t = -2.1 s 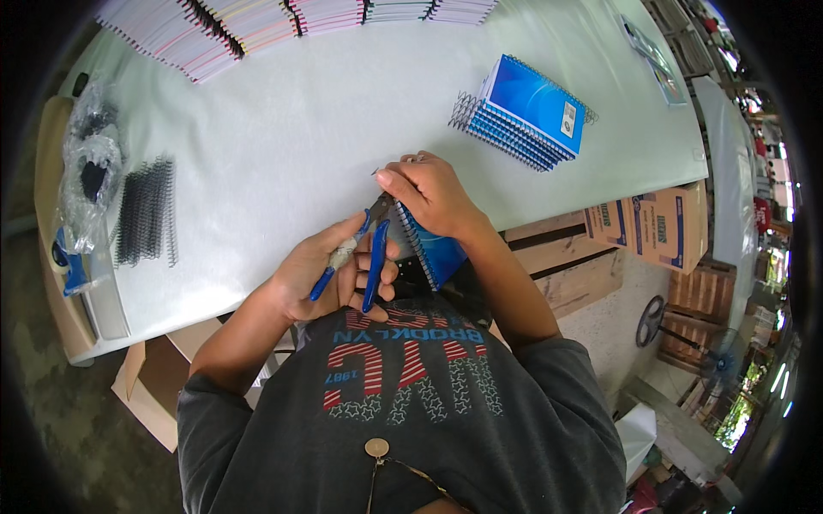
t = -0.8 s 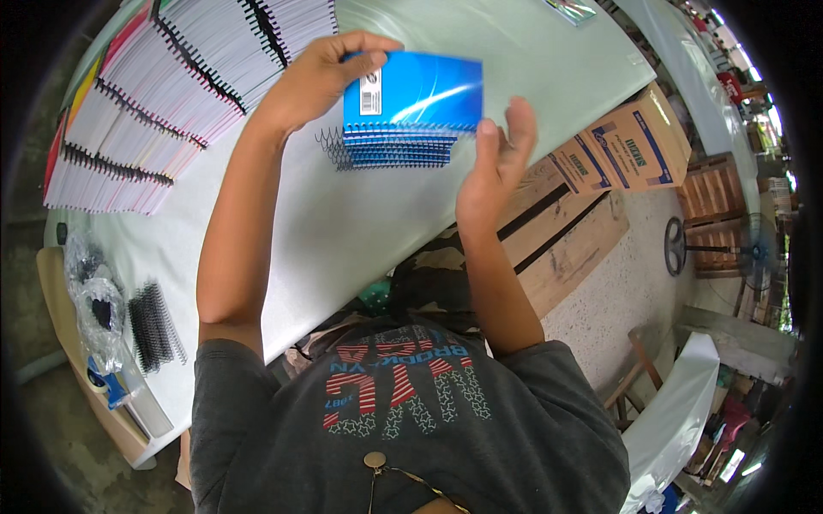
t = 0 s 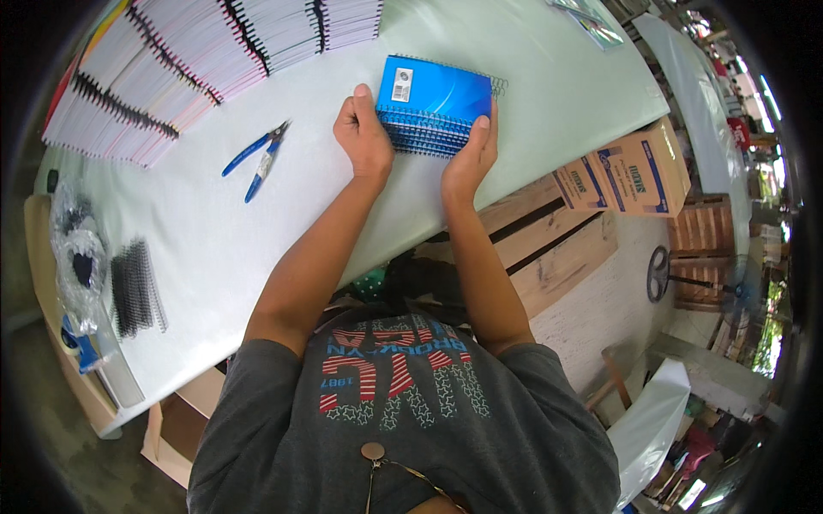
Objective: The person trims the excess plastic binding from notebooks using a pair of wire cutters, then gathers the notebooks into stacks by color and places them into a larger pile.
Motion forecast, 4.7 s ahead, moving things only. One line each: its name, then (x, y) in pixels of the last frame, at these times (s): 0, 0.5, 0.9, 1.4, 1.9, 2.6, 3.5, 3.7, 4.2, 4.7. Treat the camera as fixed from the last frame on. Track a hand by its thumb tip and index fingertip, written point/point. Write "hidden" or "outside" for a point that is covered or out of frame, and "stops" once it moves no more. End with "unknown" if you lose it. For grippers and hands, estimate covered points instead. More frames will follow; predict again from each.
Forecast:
blue-handled wire cutters: (262, 154) (262, 154) (264, 150) (376, 221) (381, 219) (381, 212) stops
stack of blue spiral notebooks: (432, 107) (416, 145) (416, 145) (419, 156) (415, 158) (424, 146) (421, 154) (421, 155) (423, 155) (415, 161)
left hand: (361, 90)/(370, 121) (316, 115)/(310, 120) (270, 164)/(272, 156) (360, 209)/(393, 209) (369, 207)/(401, 211) (369, 200)/(403, 206) (364, 188)/(408, 204) (363, 192)/(403, 210) (352, 193)/(395, 212) (360, 187)/(406, 207)
right hand: (484, 118)/(487, 100) (461, 180)/(496, 161) (332, 157)/(334, 130) (367, 166)/(344, 156) (362, 142)/(334, 118) (353, 170)/(354, 151) unknown

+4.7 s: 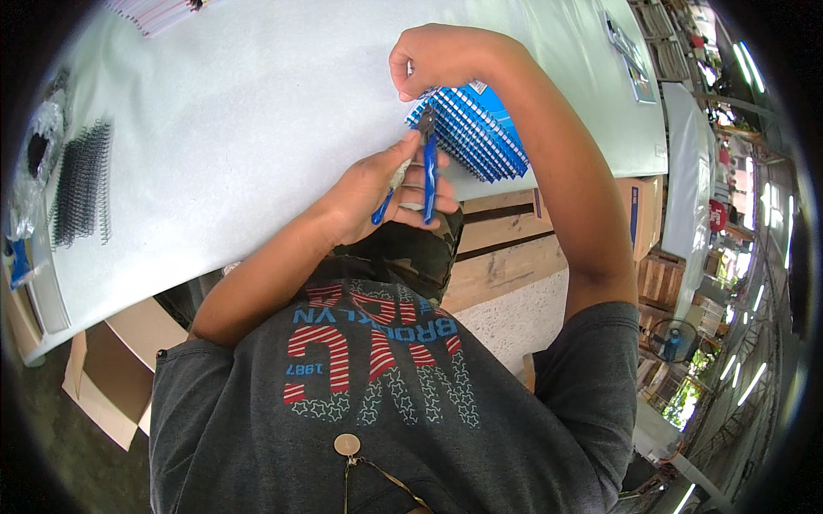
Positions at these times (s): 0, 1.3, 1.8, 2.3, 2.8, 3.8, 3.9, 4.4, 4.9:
blue-handled wire cutters: (417, 157) (433, 147) (421, 143) (418, 143) (403, 151) (396, 136) (392, 158) stops
stack of blue spiral notebooks: (475, 125) (486, 124) (498, 119) (499, 119) (495, 120) (490, 115) stops
bunch of black coil clippings: hidden (418, 38) (494, 103) (495, 107) (490, 107) hidden hidden hidden hidden
left hand: (407, 126)/(441, 165) (418, 113)/(464, 154) (404, 108)/(447, 148) (406, 111)/(429, 137) (411, 122)/(414, 148) (405, 137)/(390, 151) (402, 132)/(394, 155) (379, 116)/(425, 154) (392, 126)/(410, 160)
right hand: (411, 99)/(413, 88) (402, 61)/(402, 58) (457, 109)/(450, 69) (458, 116)/(445, 81) (455, 123)/(445, 74) (450, 123)/(444, 68) (452, 122)/(448, 70) (451, 121)/(459, 79) (447, 124)/(458, 83)

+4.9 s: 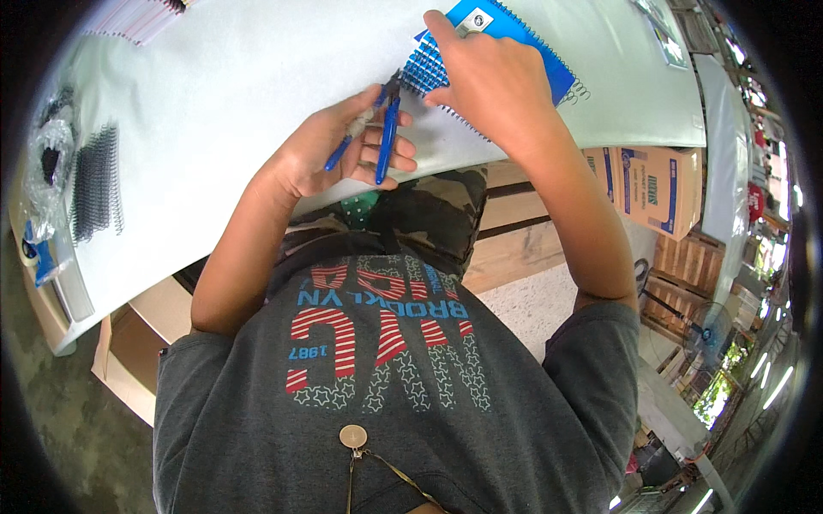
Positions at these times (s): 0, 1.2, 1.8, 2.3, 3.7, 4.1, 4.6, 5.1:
blue-handled wire cutters: (377, 118) (380, 126) (381, 122) (395, 92) (269, 96) stops
stack of blue spiral notebooks: (486, 64) (493, 67) (494, 70) (492, 71) (500, 76) (472, 71) (455, 68) (441, 64)
left hand: (381, 89)/(409, 124) (390, 101)/(380, 126) (386, 87)/(400, 132) (387, 98)/(376, 111) (224, 57)/(245, 31) (451, 2)/(447, 18) (472, 27)/(493, 3) (326, 68)/(327, 51)
right hand: (444, 83)/(449, 38) (454, 59)/(455, 23) (455, 54)/(458, 24) (453, 55)/(456, 17) (564, 22)/(544, 24) (545, 64)/(490, 62) (538, 65)/(525, 67) (554, 48)/(521, 18)

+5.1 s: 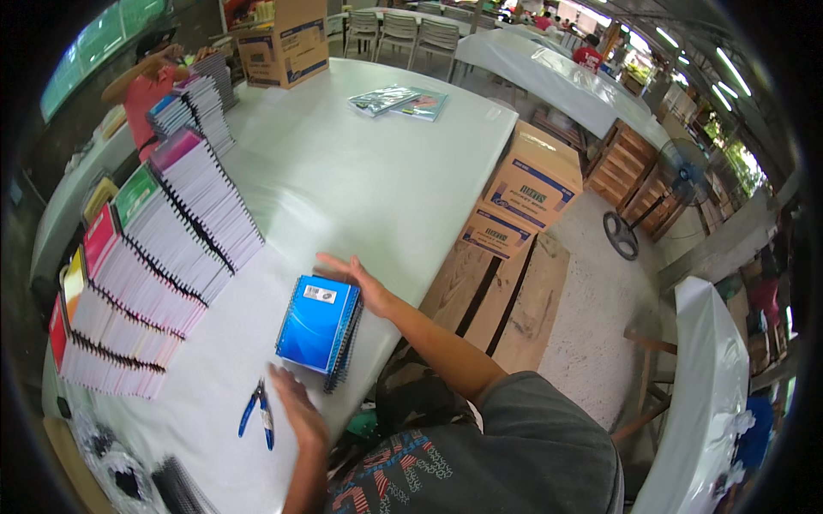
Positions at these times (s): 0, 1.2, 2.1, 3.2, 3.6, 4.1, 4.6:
left hand: (271, 377)/(265, 362) (281, 330)/(285, 336) (281, 341)/(296, 351) (279, 339)/(295, 357) (279, 330)/(289, 344) (281, 339)/(272, 321) (265, 338)/(280, 347)
right hand: (350, 261)/(328, 255) (341, 331)/(364, 290) (356, 294)/(354, 273) (358, 294)/(349, 276) (354, 302)/(353, 280) (347, 309)/(356, 282) (339, 312)/(349, 284)

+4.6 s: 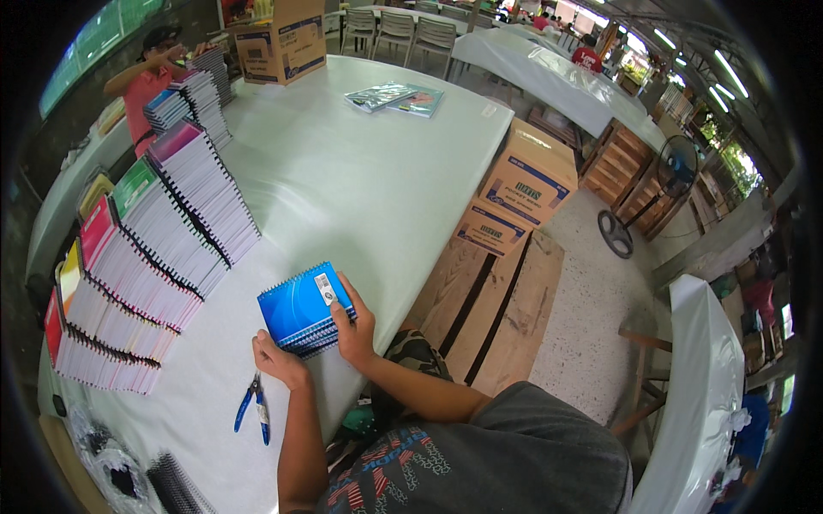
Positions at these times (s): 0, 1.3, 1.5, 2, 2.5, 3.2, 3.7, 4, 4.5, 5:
blue-handled wire cutters: (255, 402) (314, 385) (315, 378) (313, 377) (307, 372) (300, 381) (297, 381) (298, 375) (293, 377) (286, 384)
left hand: (257, 333)/(273, 342) (302, 379)/(323, 369) (303, 373)/(326, 363) (298, 366)/(321, 367) (289, 365)/(321, 358) (285, 369)/(319, 367) (282, 368)/(312, 366) (280, 362)/(315, 357) (277, 362)/(312, 355) (272, 371)/(304, 368)
right hand: (332, 305)/(342, 276) (289, 346)/(278, 339) (289, 348)/(279, 340) (288, 341)/(283, 341) (287, 341)/(281, 340) (285, 342)/(280, 341) (283, 340)/(278, 338) (282, 340)/(275, 338) stops

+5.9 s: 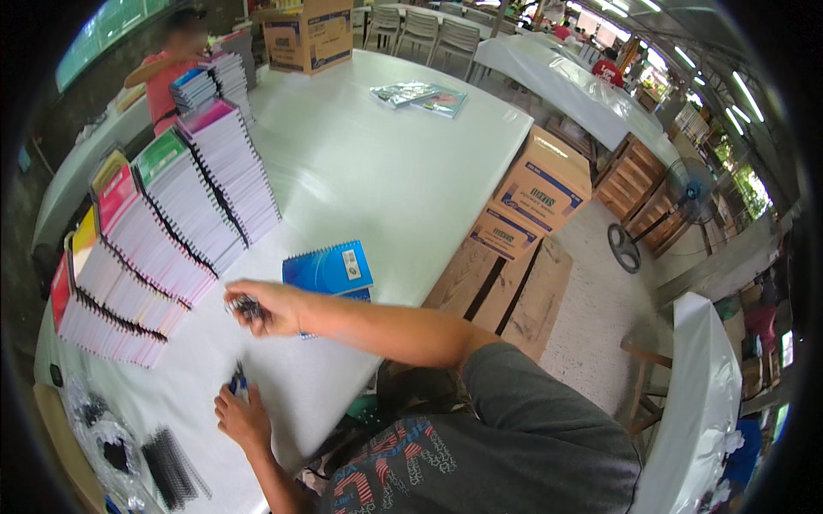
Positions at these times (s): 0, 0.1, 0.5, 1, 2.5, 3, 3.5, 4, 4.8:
blue-handled wire cutters: (237, 383) (234, 385) (225, 405) (225, 405) (294, 366) (294, 356) (292, 345) (297, 350) (302, 348)
bunch of black coil clippings: (246, 307) (254, 339) (254, 392) (108, 488) hidden hidden hidden hidden hidden
left hand: (247, 389)/(227, 389) (240, 386)/(220, 382) (240, 389)/(247, 369) (97, 484)/(98, 481) (286, 356)/(326, 342) (282, 347)/(325, 336) (303, 343)/(309, 352) (305, 347)/(311, 355) (305, 356)/(307, 366)
right hand: (227, 285)/(229, 299) (232, 314)/(239, 329) (236, 404)/(236, 394) outside (310, 311)/(297, 297) (312, 305)/(300, 296) (315, 315)/(299, 297) (323, 317)/(299, 295) (324, 329)/(288, 297)

